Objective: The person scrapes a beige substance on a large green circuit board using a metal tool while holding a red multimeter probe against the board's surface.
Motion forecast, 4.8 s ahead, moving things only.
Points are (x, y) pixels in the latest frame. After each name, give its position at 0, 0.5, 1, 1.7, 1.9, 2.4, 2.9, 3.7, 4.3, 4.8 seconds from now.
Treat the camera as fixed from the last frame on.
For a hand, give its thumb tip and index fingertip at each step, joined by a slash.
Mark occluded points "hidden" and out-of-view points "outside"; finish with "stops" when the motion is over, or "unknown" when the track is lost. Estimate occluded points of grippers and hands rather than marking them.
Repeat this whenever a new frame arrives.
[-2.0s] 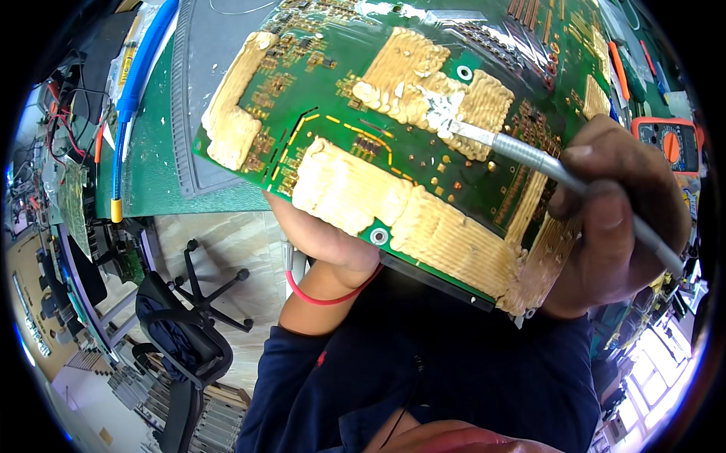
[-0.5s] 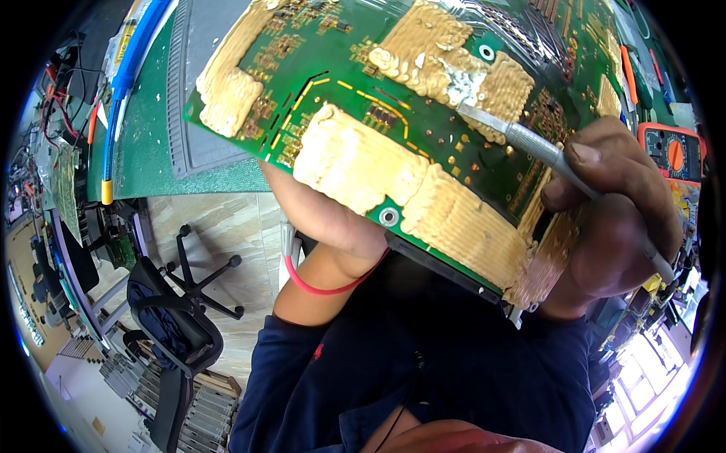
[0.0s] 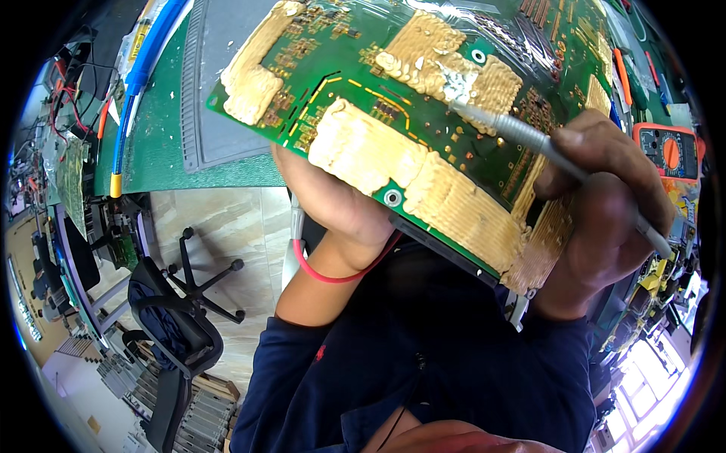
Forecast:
large green circuit board: (431, 108) (437, 103) (443, 95) (473, 56) (630, 47) hidden hidden (480, 10) (467, 65) (474, 78)
metal scalpel: (567, 162) (563, 161) (575, 254) (639, 254) hidden hidden hidden (681, 246) (648, 227) (639, 222)
red multimeter probe: (297, 215) (300, 210) (310, 196) (321, 175) (376, 157) (580, 5) outside (372, 128) (351, 166) (339, 183)
left hand: (397, 171)/(292, 114) (361, 116)/(347, 82) (353, 109)/(339, 68) (326, 82)/(359, 41) (414, 78)/(415, 38) unknown
right hand: (610, 193)/(568, 134) (590, 188)/(561, 124) (510, 314)/(539, 245) (570, 233)/(633, 209) unknown

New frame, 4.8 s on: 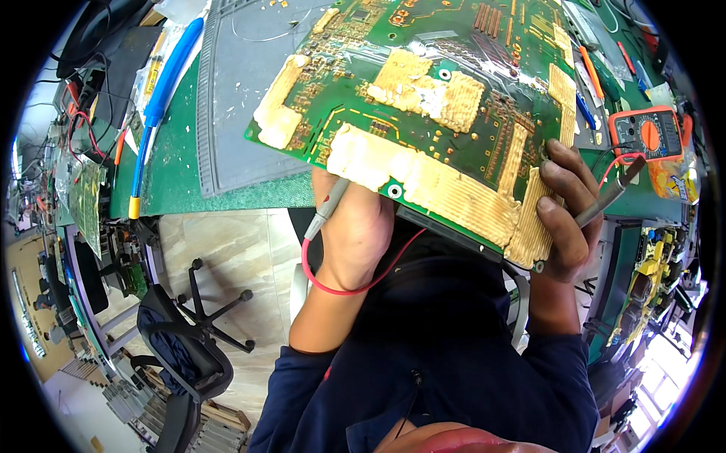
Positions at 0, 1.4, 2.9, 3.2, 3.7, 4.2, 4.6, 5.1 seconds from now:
large green circuit board: (431, 102) (421, 124) (418, 133) (421, 133) (420, 125) stops
metal scalpel: (605, 198) (527, 126) (468, 56) (470, 56) (517, 56) (535, 122) (525, 140) (523, 157)
red multimeter probe: (331, 200) (345, 235) (354, 232) (355, 232) (357, 219) stops
left hand: (369, 155)/(377, 118) (397, 195)/(400, 166) (400, 185)/(405, 169) (397, 185)/(407, 168) (403, 170)/(414, 147) (407, 161)/(411, 139) (404, 164)/(409, 141) (402, 169)/(414, 150)
right hand: (529, 206)/(543, 198) (547, 129)/(524, 103) (479, 10)/(463, 26) (461, 11)/(461, 27) (496, 57)/(497, 49) (538, 122)/(514, 100) (529, 147)/(511, 117) (507, 168)/(491, 126)

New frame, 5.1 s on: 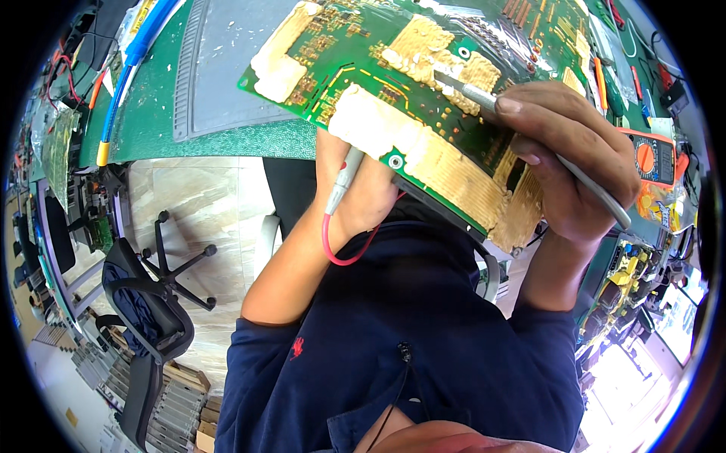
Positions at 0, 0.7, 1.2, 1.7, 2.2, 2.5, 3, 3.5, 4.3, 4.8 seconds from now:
metal scalpel: (539, 142) (514, 170) (540, 143) (534, 139) (529, 144) (540, 141) (537, 141) (541, 150) (537, 140) (529, 148)
right hand: (519, 148)/(512, 103) (514, 182)/(508, 132) (548, 172)/(537, 113) (536, 172)/(528, 111) (529, 170)/(524, 118) (554, 160)/(537, 111) (546, 162)/(532, 112) (552, 172)/(538, 117) (558, 157)/(541, 114) (529, 161)/(525, 115)

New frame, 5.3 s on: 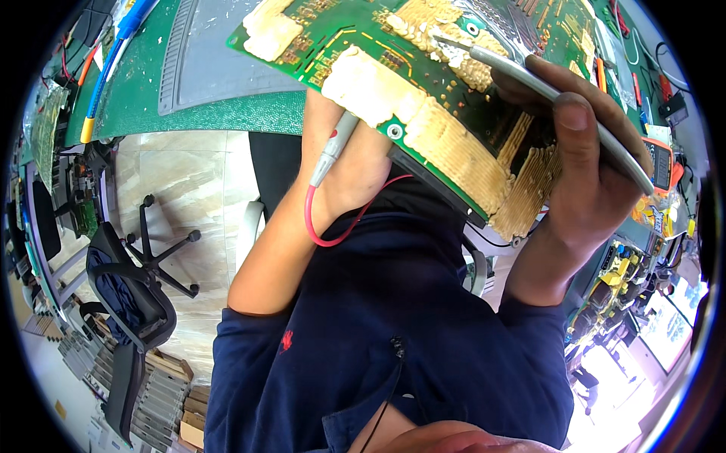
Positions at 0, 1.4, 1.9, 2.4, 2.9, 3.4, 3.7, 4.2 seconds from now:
large green circuit board: (437, 59) (435, 62) (429, 65) (427, 68) (423, 72) stops
metal scalpel: (554, 94) (546, 110) (549, 103) (547, 98) (548, 110) (543, 106) (536, 103) (547, 88)
red multimeter probe: (337, 140) (331, 145) (333, 158) (329, 159) (324, 167) stops
left hand: (400, 94)/(412, 79) (398, 102)/(413, 80) (404, 117)/(410, 99) (402, 121)/(404, 101) (391, 127)/(394, 108) (390, 129)/(397, 107) (390, 135)/(396, 115) (393, 130)/(398, 113)
right hand: (570, 94)/(546, 59) (563, 116)/(546, 87) (569, 120)/(547, 82) (576, 120)/(542, 76) (585, 125)/(549, 92) (584, 128)/(544, 91) (565, 146)/(534, 92) (583, 101)/(542, 65)

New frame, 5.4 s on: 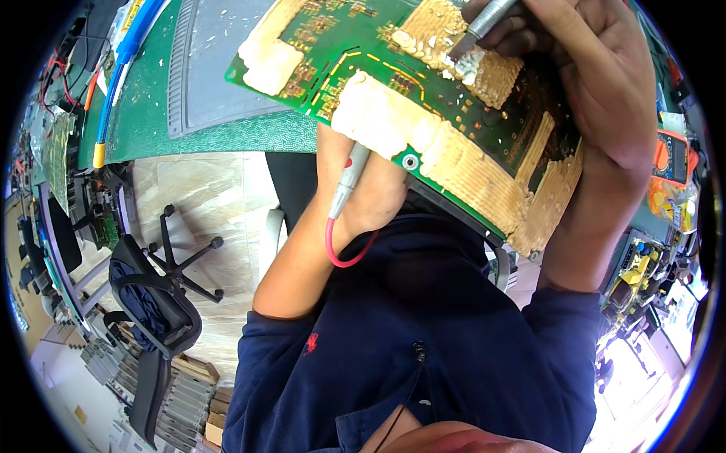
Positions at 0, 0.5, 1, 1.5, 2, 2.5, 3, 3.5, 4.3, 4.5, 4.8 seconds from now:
metal scalpel: (495, 11) (493, 16) (496, 18) (507, 17) (516, 12) (518, 10) (510, 9) (508, 11) (532, 12) (518, 11) (513, 10)
red multimeter probe: (351, 172) (348, 173) (344, 181) (339, 187) (340, 188) (348, 177) (353, 177) (357, 172) (361, 169) (360, 166) (358, 161)
left hand: (415, 127)/(426, 113) (416, 127)/(424, 116) (409, 133)/(417, 125) (410, 141)/(413, 126) (408, 133)/(414, 116) (411, 124)/(420, 104) (409, 121)/(420, 100) (408, 115)/(422, 92) (411, 112)/(426, 89) unknown

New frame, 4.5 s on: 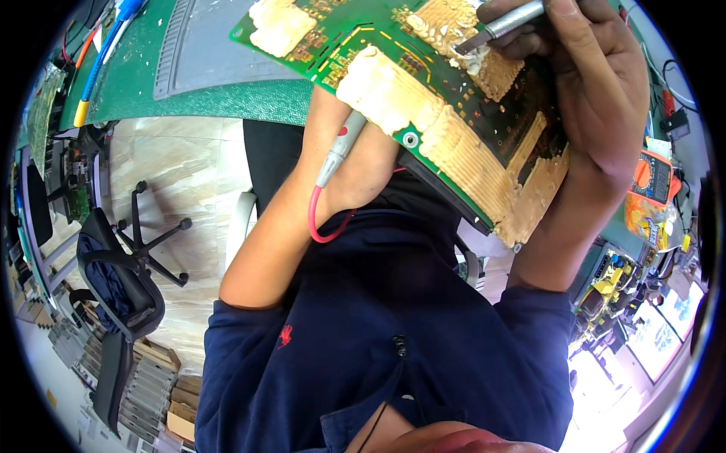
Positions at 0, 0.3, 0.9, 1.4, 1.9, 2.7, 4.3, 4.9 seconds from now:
metal scalpel: (526, 14) (522, 12) (528, 13) (550, 18) (549, 21) (557, 34) (548, 23) (537, 19)
right hand: outside outside outside outside (577, 3)/outside (582, 14)/outside (587, 8)/outside outside

